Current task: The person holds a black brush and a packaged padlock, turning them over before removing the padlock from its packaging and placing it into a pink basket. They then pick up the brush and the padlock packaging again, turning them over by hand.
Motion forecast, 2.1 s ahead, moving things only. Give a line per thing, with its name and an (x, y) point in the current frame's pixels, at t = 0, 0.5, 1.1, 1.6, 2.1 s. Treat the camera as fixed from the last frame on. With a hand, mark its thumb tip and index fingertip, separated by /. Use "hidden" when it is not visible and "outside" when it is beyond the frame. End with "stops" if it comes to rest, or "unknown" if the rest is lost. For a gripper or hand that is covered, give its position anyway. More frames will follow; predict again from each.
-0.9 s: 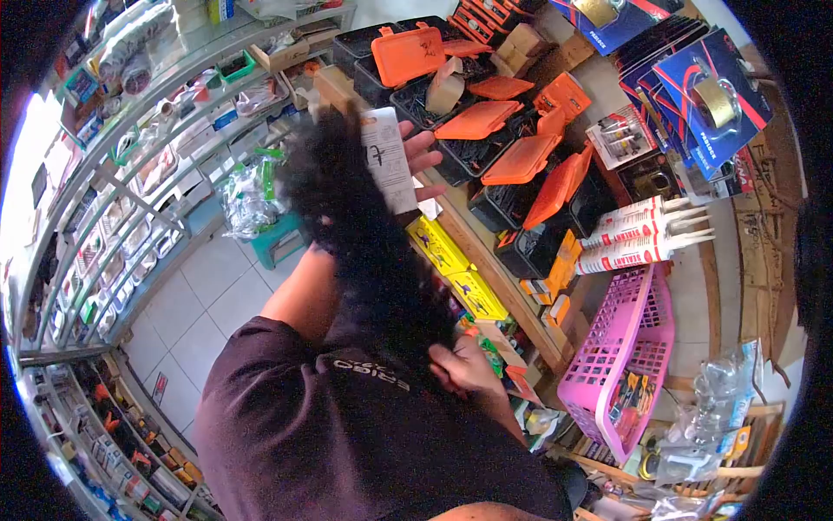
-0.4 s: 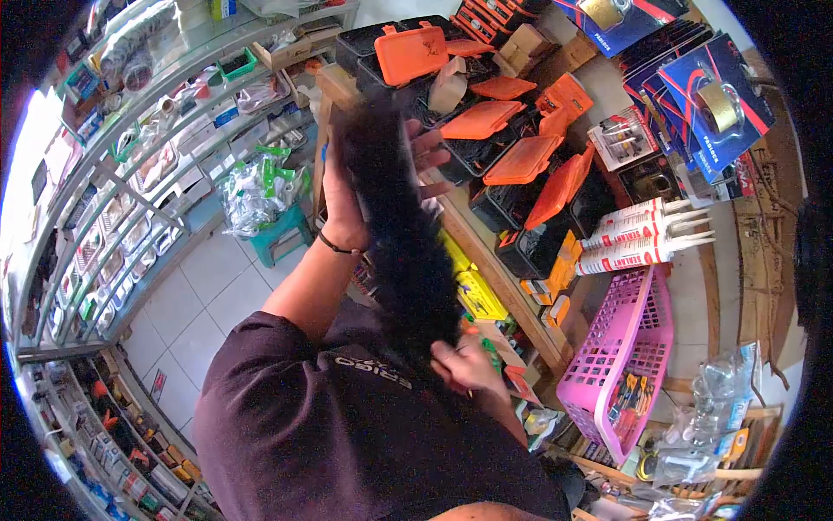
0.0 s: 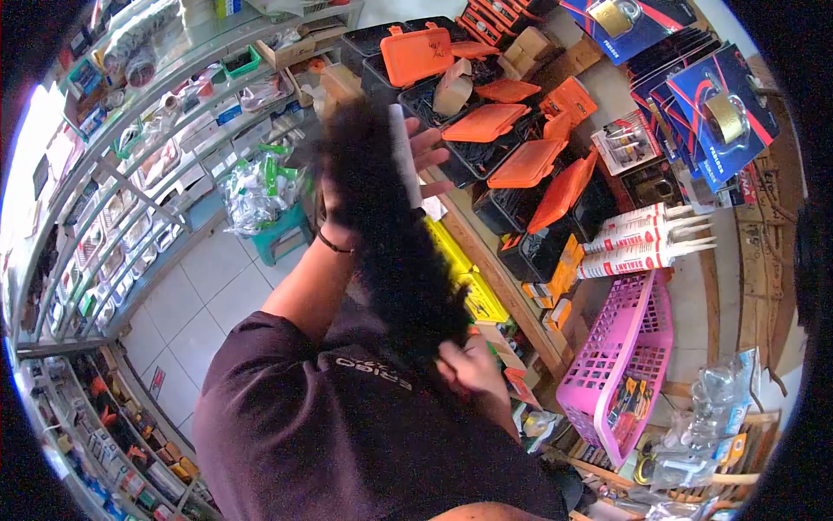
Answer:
black feather duster brush: (388, 232) (374, 237) (376, 239) (363, 249) (406, 245)
packaged padlock with white card back: (394, 159) (391, 160) (387, 165) (386, 171) (392, 178)
left hand: (349, 133)/(413, 121) (342, 128)/(417, 116) (332, 139)/(406, 127) (340, 143)/(414, 134) (347, 142)/(421, 131)

